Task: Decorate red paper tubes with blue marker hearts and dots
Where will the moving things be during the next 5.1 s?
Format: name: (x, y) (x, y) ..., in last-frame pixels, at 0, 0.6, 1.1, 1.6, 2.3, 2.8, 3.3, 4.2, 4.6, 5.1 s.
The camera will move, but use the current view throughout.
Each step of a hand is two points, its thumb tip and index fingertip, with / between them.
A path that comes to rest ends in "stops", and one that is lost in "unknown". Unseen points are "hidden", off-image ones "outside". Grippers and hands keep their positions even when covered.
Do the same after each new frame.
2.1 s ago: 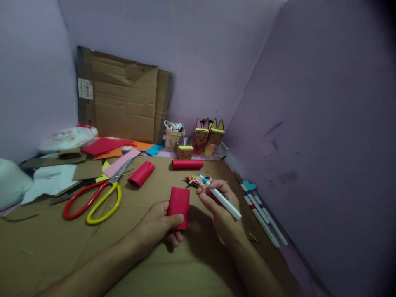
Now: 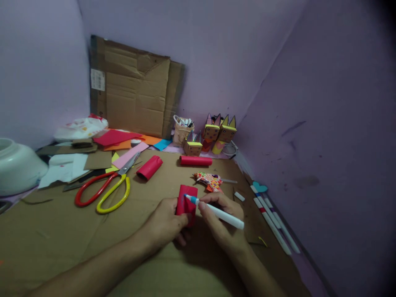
white marker with blue tip: (215, 211) (216, 214) (218, 212) (219, 212) (217, 213) (218, 211) (219, 210) (220, 209) (221, 210) (227, 212)
left hand: (199, 218)/(194, 214) (194, 218)/(193, 216) (191, 218)/(192, 215) (191, 216)/(192, 215) (193, 219)/(192, 216) (193, 217)/(192, 214) (190, 217)/(192, 214) (191, 214)/(191, 213) stops
right hand: (200, 204)/(198, 206) (200, 205)/(198, 209) (202, 203)/(201, 206) (203, 203)/(202, 207) (202, 204)/(200, 206) (203, 202)/(201, 205) (204, 201)/(202, 204) (205, 200)/(204, 204) (206, 202)/(206, 206) (211, 201)/(210, 206)

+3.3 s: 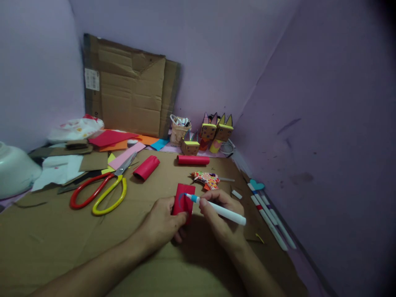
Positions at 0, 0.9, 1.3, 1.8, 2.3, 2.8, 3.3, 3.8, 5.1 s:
white marker with blue tip: (216, 209) (217, 208) (217, 209) (224, 210) (219, 210) (219, 208) (219, 210) (217, 211) (214, 216)
right hand: (201, 200)/(199, 203) (202, 199)/(201, 203) (202, 201)/(203, 205) (208, 200)/(207, 205) (204, 201)/(203, 206) (204, 199)/(203, 204) (203, 201)/(202, 204) (201, 202)/(200, 207) (198, 207)/(197, 213)

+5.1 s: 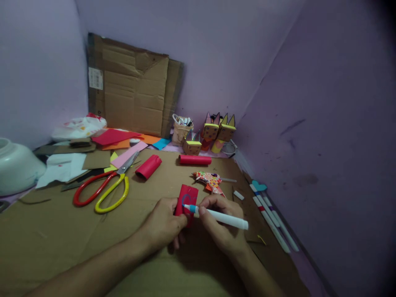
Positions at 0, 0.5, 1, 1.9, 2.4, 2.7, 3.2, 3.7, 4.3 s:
flattened red paper tube: (186, 204) (186, 204) (186, 204) (187, 203) (186, 202) (186, 203) (191, 208) (191, 209) (191, 215)
white marker with blue tip: (216, 216) (216, 217) (222, 211) (213, 207) (261, 196) (221, 201) (231, 202) (218, 197) (224, 201)
left hand: (187, 221)/(191, 219) (186, 220)/(191, 216) (189, 218)/(190, 216) (185, 214)/(192, 211) (189, 214)/(185, 218) (185, 213)/(186, 217) (189, 217)/(189, 225) (195, 225)/(193, 225) (194, 231)/(192, 231)
right hand: (200, 207)/(199, 213) (200, 209)/(199, 215) (207, 201)/(207, 207) (194, 204)/(204, 202) (236, 183)/(254, 191) (200, 198)/(215, 195) (209, 195)/(226, 200) (197, 200)/(214, 192) (203, 203)/(218, 199)

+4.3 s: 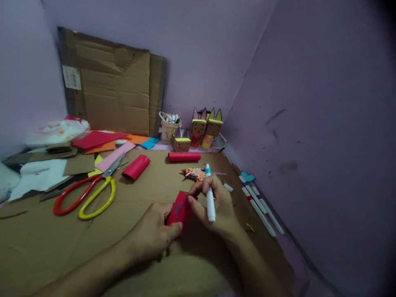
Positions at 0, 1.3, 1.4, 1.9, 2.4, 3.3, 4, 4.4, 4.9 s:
flattened red paper tube: (179, 212) (175, 202) stops
white marker with blue tip: (210, 195) (205, 204) (204, 204) (202, 204) (202, 204) (204, 203) (202, 203) (201, 204) (202, 208)
left hand: (183, 227)/(182, 227) (184, 212)/(182, 211) (185, 212)/(183, 211) (185, 213)/(182, 211) (181, 219)/(183, 212) (182, 221)/(184, 212) (178, 221)/(183, 211) (180, 221)/(184, 212) (182, 221)/(184, 212)
right hand: (190, 198)/(204, 194) (190, 196)/(189, 202) (189, 196)/(188, 202) (188, 196)/(187, 201) (188, 197)/(187, 201) (189, 196)/(189, 202) (188, 197)/(188, 201) (187, 197)/(187, 204) (186, 200)/(186, 208)

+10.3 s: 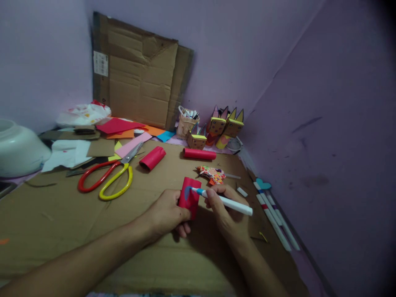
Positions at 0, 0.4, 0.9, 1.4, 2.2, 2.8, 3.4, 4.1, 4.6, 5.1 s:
right hand: (208, 190)/(206, 198) (205, 194)/(204, 205) (207, 192)/(204, 201) (207, 191)/(204, 200) (208, 191)/(205, 200) (207, 191)/(206, 201) (209, 190)/(207, 199) (207, 192)/(206, 203) (209, 190)/(207, 199) (206, 193)/(206, 206)

